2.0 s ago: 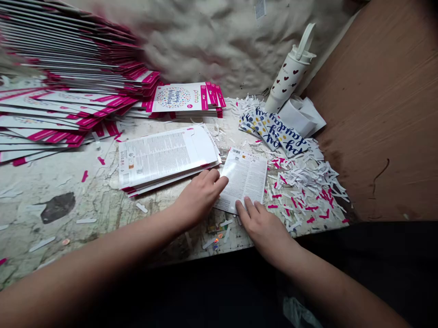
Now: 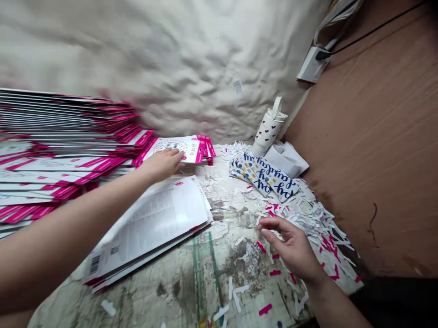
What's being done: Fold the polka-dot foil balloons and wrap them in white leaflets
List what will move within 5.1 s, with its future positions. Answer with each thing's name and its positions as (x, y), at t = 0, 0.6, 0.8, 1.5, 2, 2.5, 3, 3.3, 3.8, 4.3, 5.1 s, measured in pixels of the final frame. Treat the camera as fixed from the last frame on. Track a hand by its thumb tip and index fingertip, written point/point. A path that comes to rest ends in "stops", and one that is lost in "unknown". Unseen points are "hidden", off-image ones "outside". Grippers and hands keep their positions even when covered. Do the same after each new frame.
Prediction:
polka-dot foil balloon: (277, 182) (265, 179) (233, 236) (263, 259) (249, 249) (241, 286) hidden hidden hidden hidden hidden
white and pink printed leaflet sleeve: (151, 223) (151, 223) (151, 223) (152, 218) (163, 314) outside outside (209, 320) (229, 312) outside outside
left hand: (183, 165)/(184, 153) (226, 189)/(227, 187) (236, 242)/(239, 238) (155, 252)/(156, 223) outside (210, 305)/(211, 299) (217, 300)/(221, 292) (213, 289)/(222, 274) (211, 296)/(202, 319) (214, 306)/outside (224, 322)/outside
right hand: (267, 229)/(264, 223) (271, 192)/(269, 193) (244, 255)/(243, 226) (279, 257)/(274, 247) (259, 244)/(258, 238) (250, 274)/(249, 266) (230, 287)/(230, 296) (243, 294)/(242, 243) (234, 265)/(227, 265) (227, 290)/(217, 289) (233, 296)/(227, 305)

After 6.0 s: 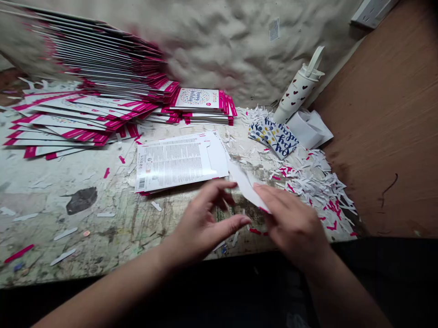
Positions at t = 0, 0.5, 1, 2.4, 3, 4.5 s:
white and pink printed leaflet sleeve: (250, 190) (257, 199) (262, 192) (254, 175) (206, 91) (200, 97)
polka-dot foil balloon: (279, 138) (279, 138) (279, 138) (279, 138) (279, 138) (263, 171)
left hand: (244, 215)/(236, 180) (237, 232)/(239, 228) (237, 206)/(243, 202) (227, 186)/(236, 155) (204, 110)/(205, 105) (189, 190)/(200, 176)
right hand: (265, 218)/(252, 190) (269, 245)/(259, 230) (267, 228)/(257, 213) (273, 171)/(272, 146) (286, 150)/(284, 150) (271, 171)/(267, 164)

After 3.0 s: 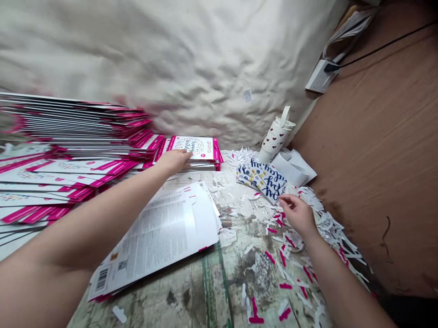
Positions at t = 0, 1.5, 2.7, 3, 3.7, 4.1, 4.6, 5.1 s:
polka-dot foil balloon: (268, 182) (260, 235) (232, 270) (228, 271) (218, 279) hidden hidden hidden
white and pink printed leaflet sleeve: (157, 237) (153, 244) outside outside outside (157, 309) (179, 324) outside
left hand: (192, 163)/(193, 157) (173, 278)/(187, 249) (205, 306)/(208, 298) (205, 312)/(207, 310) (207, 316)/(213, 310) (198, 296)/(202, 285) outside/(181, 271) (188, 307)/outside
right hand: (280, 200)/(277, 198) (269, 235)/(264, 223) (229, 259)/(230, 250) (224, 263)/(224, 252) (207, 272)/(215, 261) (216, 292)/(217, 243) (223, 303)/(227, 256) (198, 289)/(192, 290)

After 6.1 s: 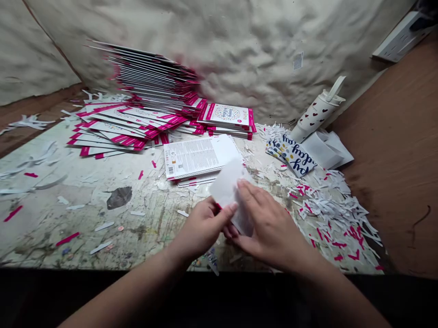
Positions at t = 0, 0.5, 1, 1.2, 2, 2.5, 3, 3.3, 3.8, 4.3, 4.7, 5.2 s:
white and pink printed leaflet sleeve: (234, 196) (237, 196) (230, 198) (231, 203) (231, 200) (246, 197) (243, 195) (236, 193) (266, 161) (227, 109) stops
polka-dot foil balloon: (294, 156) (294, 156) (294, 156) (294, 156) (294, 156) (294, 156) (294, 156) (294, 156) (294, 156) (295, 154) (277, 154) (274, 190)
left hand: (235, 208)/(237, 217) (211, 247)/(229, 233) (228, 258)/(230, 236) (221, 244)/(229, 240) (234, 241)/(232, 253) (220, 210)/(220, 213) (227, 205)/(225, 212) (225, 201)/(221, 211) (237, 179)/(250, 162) (226, 115)/(228, 112) (278, 155)/(273, 159) (211, 172)/(206, 149)
right hand: (249, 218)/(248, 182) (247, 244)/(238, 239) (254, 239)/(245, 233) (251, 249)/(241, 241) (244, 229)/(234, 215) (240, 232)/(231, 222) (237, 223)/(230, 202) (247, 196)/(239, 192) (301, 157)/(292, 146) (299, 168)/(300, 164) (280, 167)/(276, 163) (285, 187)/(281, 182)

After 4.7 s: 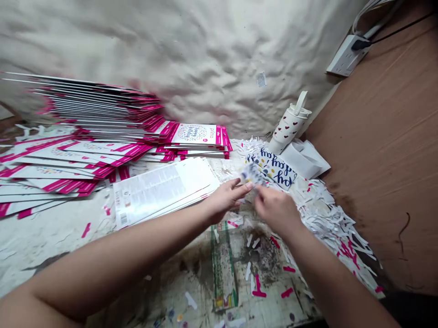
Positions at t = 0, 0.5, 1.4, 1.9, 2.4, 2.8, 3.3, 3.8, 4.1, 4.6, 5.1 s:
polka-dot foil balloon: (255, 179) (256, 225) (240, 257) (239, 254) (231, 233) (224, 231) hidden hidden hidden hidden hidden
white and pink printed leaflet sleeve: (164, 190) (170, 192) (171, 312) outside (187, 312) (189, 319) (180, 318) (217, 221) (219, 230) (221, 300) (223, 315)
left hand: (253, 186)/(251, 187) (182, 213)/(176, 182) (206, 270)/(211, 265) (214, 280)/(213, 280) (208, 269)/(212, 270) (212, 265)/(216, 268) (212, 262)/(217, 261) unknown
right hand: (260, 196)/(255, 189) (266, 224)/(262, 215) (241, 247)/(244, 244) (235, 247)/(238, 245) (232, 223)/(235, 214) (223, 224)/(217, 220) (217, 238)/(211, 238) (237, 249)/(228, 225) (221, 272)/(221, 235) (224, 238)/(219, 235) (214, 265)/(208, 267)

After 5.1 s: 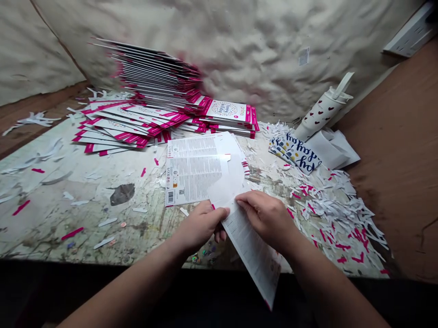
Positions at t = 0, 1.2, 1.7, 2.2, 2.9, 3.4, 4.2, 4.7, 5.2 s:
white and pink printed leaflet sleeve: (248, 235) (253, 228) (256, 229) (256, 229) (247, 186) (282, 183) (229, 201) (229, 195) (220, 182)
left hand: (235, 211)/(230, 227) (237, 209)/(235, 233) (238, 208)/(236, 231) (238, 212)/(236, 226) (249, 205)/(250, 218) (232, 191)/(237, 174) (216, 244)/(222, 241) (210, 225)/(213, 224) (210, 199)/(209, 198)
right hand: (243, 204)/(236, 206) (269, 188)/(264, 191) (260, 180)/(258, 183) (265, 192)/(260, 187) (262, 219)/(265, 185) (290, 195)/(287, 179) (245, 242)/(241, 240) (240, 231)/(226, 218) (223, 220)/(216, 210)

